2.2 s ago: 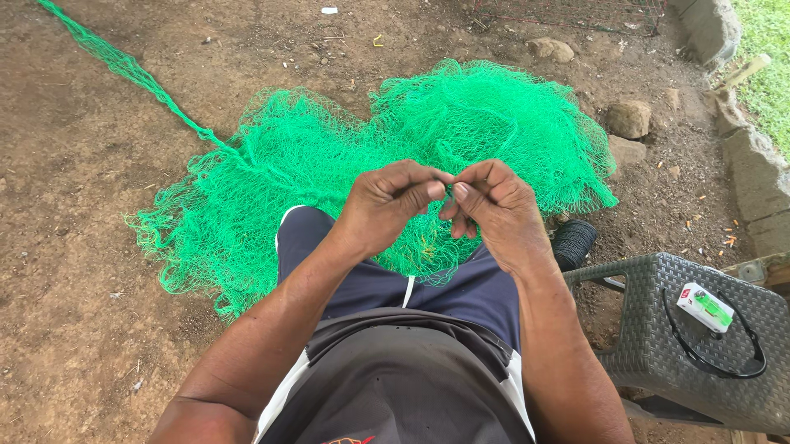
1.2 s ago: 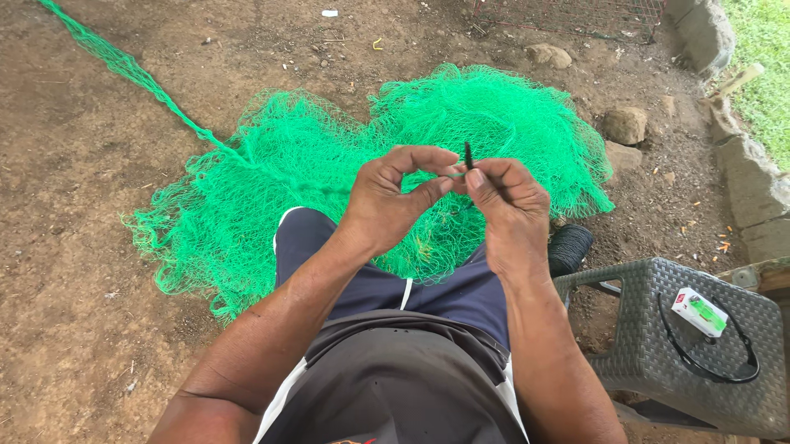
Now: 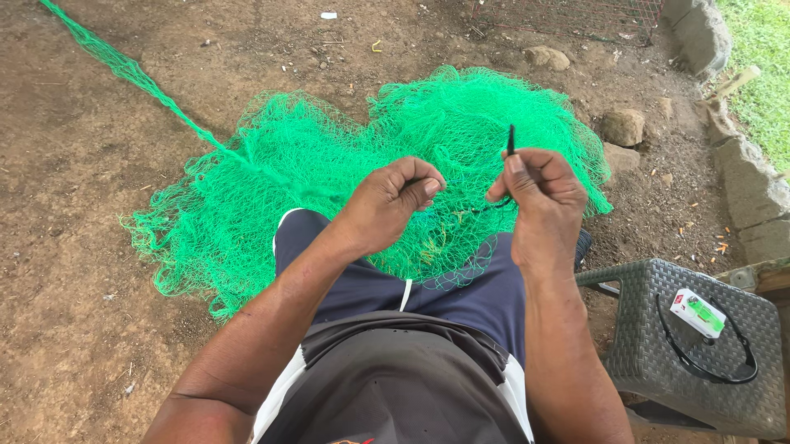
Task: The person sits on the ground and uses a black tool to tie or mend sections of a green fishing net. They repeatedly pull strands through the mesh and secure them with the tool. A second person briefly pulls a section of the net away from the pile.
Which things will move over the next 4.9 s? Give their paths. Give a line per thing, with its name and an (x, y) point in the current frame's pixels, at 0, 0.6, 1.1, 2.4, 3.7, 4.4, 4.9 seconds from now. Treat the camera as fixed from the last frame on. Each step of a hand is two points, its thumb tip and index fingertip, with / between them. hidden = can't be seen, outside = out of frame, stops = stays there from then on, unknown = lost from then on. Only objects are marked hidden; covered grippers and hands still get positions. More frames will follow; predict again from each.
black cord with stiff tip: (510, 150) (528, 144) (512, 152) (459, 179) (460, 177) (500, 172) (519, 155)
left hand: (438, 184)/(440, 186) (437, 180)/(437, 173) (440, 183)/(443, 174) (441, 162)/(450, 153) (457, 183)/(456, 178) (454, 190)/(463, 171) (455, 197)/(458, 186)
right hand: (513, 159)/(511, 155) (534, 155)/(530, 150) (517, 157)/(517, 151) (474, 194)/(471, 181) (466, 193)/(472, 164) (500, 171)/(501, 167) (525, 158)/(523, 152)

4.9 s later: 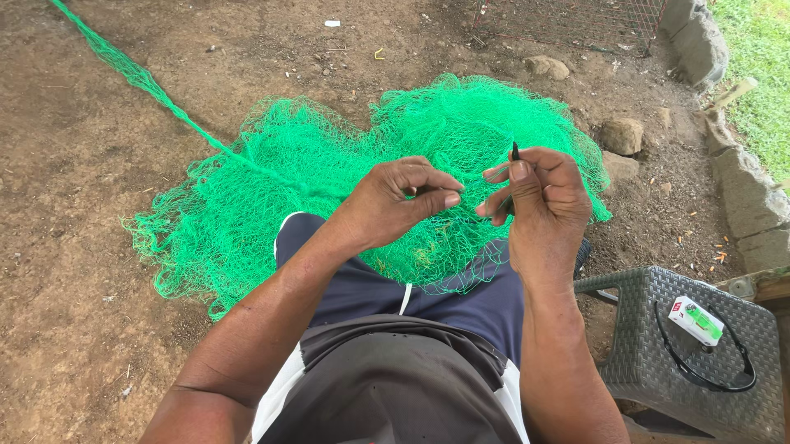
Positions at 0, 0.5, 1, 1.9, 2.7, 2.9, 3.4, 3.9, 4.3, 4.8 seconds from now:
black cord with stiff tip: (515, 160) (500, 168) (493, 169) (489, 162) (483, 171) (484, 170) (496, 169) (505, 169) (502, 168) (512, 159)
left hand: (452, 201)/(456, 191) (443, 166)/(448, 165) (446, 174)/(451, 173) (452, 180)/(449, 184) (441, 165)/(440, 173) (444, 168)/(443, 180) (446, 228)/(456, 206) (439, 184)/(445, 170) (457, 207)/(460, 191) (453, 195)/(454, 194)
right hand: (521, 163)/(519, 157) (507, 171)/(503, 165) (498, 178)/(495, 172) (493, 168)/(492, 163) (488, 174)/(486, 174) (489, 175)/(488, 175) (499, 170)/(498, 174) (507, 172)/(509, 172) (504, 171)/(504, 171) (512, 164)/(513, 165)

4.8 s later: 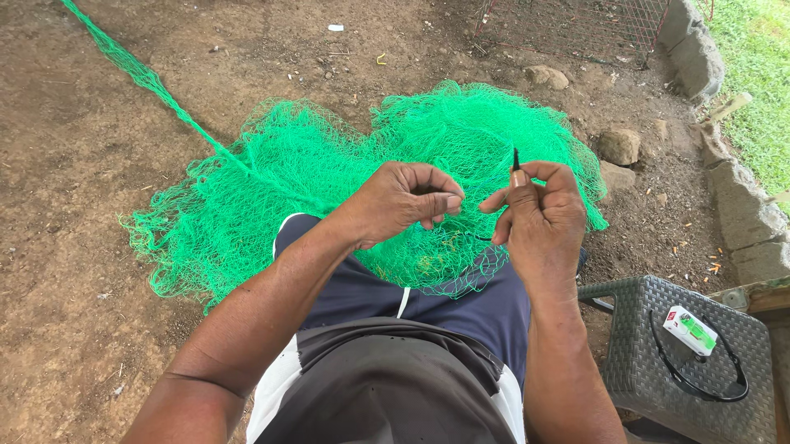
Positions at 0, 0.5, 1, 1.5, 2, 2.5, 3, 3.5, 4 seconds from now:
black cord with stiff tip: (516, 168) (503, 178) (508, 173) (476, 193) (470, 188) (505, 168) (506, 147) (513, 157) (523, 150)
left hand: (457, 202)/(457, 200) (444, 212)/(456, 193) (445, 193)/(450, 184) (447, 188)/(452, 179) (455, 191)/(464, 183) (489, 157)/(487, 161) (499, 140)/(498, 130) (502, 158)/(503, 150) (486, 166)/(498, 146)
right hand: (516, 172)/(517, 173) (506, 180)/(504, 180) (512, 177)/(511, 175) (485, 195)/(476, 190) (476, 193)/(471, 190) (482, 172)/(486, 152) (497, 147)/(498, 149) (504, 167)/(508, 161) (520, 159)/(522, 153)

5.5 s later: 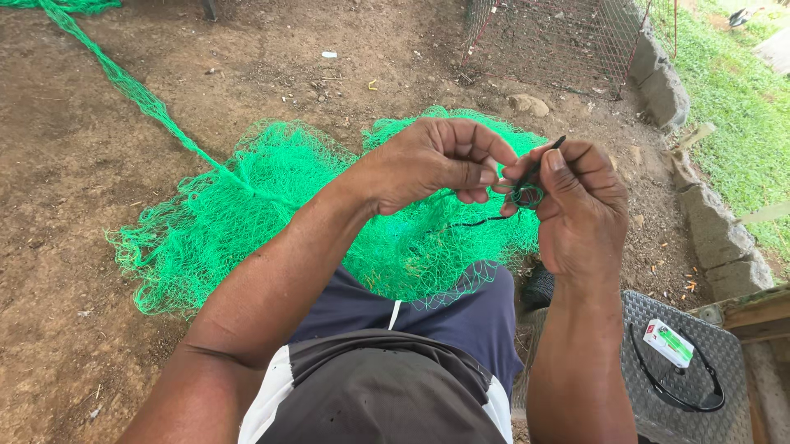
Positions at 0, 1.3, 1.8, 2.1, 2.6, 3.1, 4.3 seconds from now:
black cord with stiff tip: (538, 164) (529, 165) (533, 163) (541, 168) (546, 179) (542, 185) (482, 177)
left hand: (492, 178)/(510, 162) (487, 176)/(503, 161) (487, 180)/(504, 165) (502, 186)/(515, 174) (515, 194)/(530, 186) (511, 195)/(527, 189) (471, 149)/(481, 138)
right hand: (557, 156)/(547, 157) (551, 156)/(537, 158) (553, 158)/(547, 160) (559, 163)/(555, 157) (562, 176)/(556, 173) (553, 180)/(547, 177) (483, 174)/(474, 170)

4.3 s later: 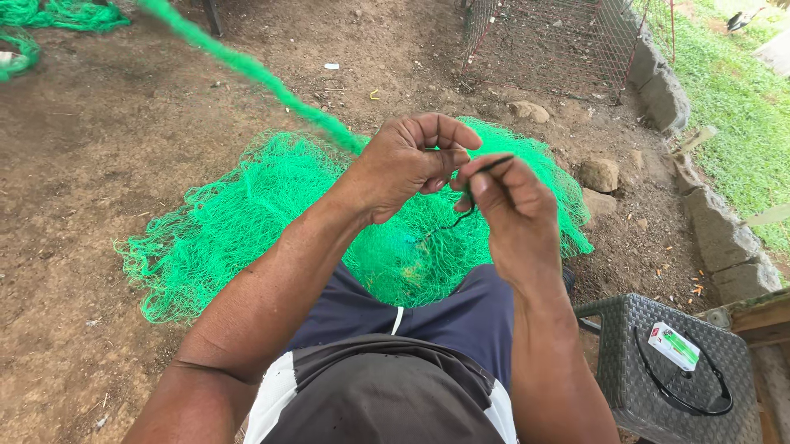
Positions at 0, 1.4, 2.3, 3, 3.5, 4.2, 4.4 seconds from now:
black cord with stiff tip: (474, 180) (485, 152) (501, 152) (512, 151) (502, 153) (564, 144) (547, 147)
left hand: (463, 153)/(472, 143) (449, 141)/(461, 136) (442, 156)/(447, 140) (465, 153)/(469, 135) (380, 171)/(355, 150) (394, 239)/(401, 243) (403, 232)/(408, 237)
right hand: (475, 177)/(466, 173) (482, 154)/(475, 149) (501, 153)/(494, 147) (510, 154)/(504, 145) (502, 156)/(495, 148) (578, 136)/(576, 125) (562, 138)/(559, 128)

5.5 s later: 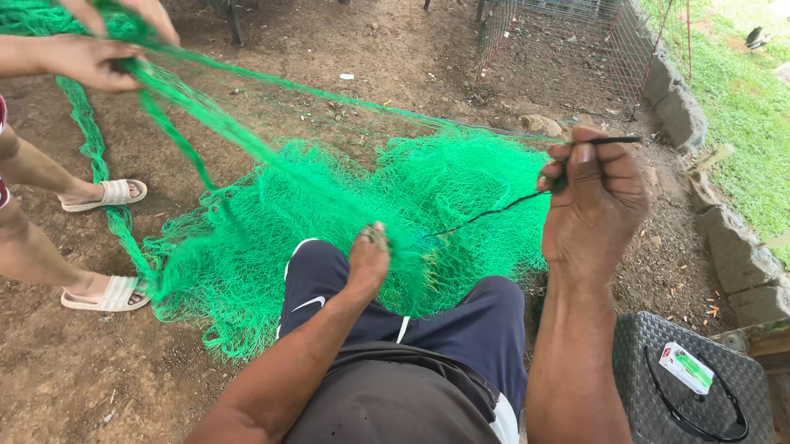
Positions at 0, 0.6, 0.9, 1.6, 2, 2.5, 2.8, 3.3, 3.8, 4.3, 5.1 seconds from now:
black cord with stiff tip: (570, 153) (556, 156) (565, 161) (579, 170) (582, 172) (588, 155) (556, 154) (527, 157) (521, 158) (519, 155) (526, 138)
green fishing net: (365, 228) (373, 226) (386, 223) (389, 217) (389, 218) (390, 217) (389, 216) (384, 218) (380, 217) (380, 216) (373, 217)
left hand: (379, 225)/(383, 239) (404, 246)/(359, 243) (432, 171)/(361, 199) (494, 137)/(484, 133) (497, 140)/(494, 138) (495, 124)/(489, 127) (501, 135)/(498, 133) (495, 134)/(496, 128) (503, 144)/(522, 128) (496, 106)/(511, 101) (503, 134)/(519, 122)
right hand: (582, 147)/(580, 139) (567, 149)/(565, 141) (577, 154)/(575, 143) (587, 165)/(584, 159) (588, 171)/(585, 163) (602, 155)/(601, 138) (560, 139)/(559, 119) (531, 163)/(521, 148) (529, 150)/(533, 142) (545, 161)/(529, 152) (523, 146)/(515, 143)

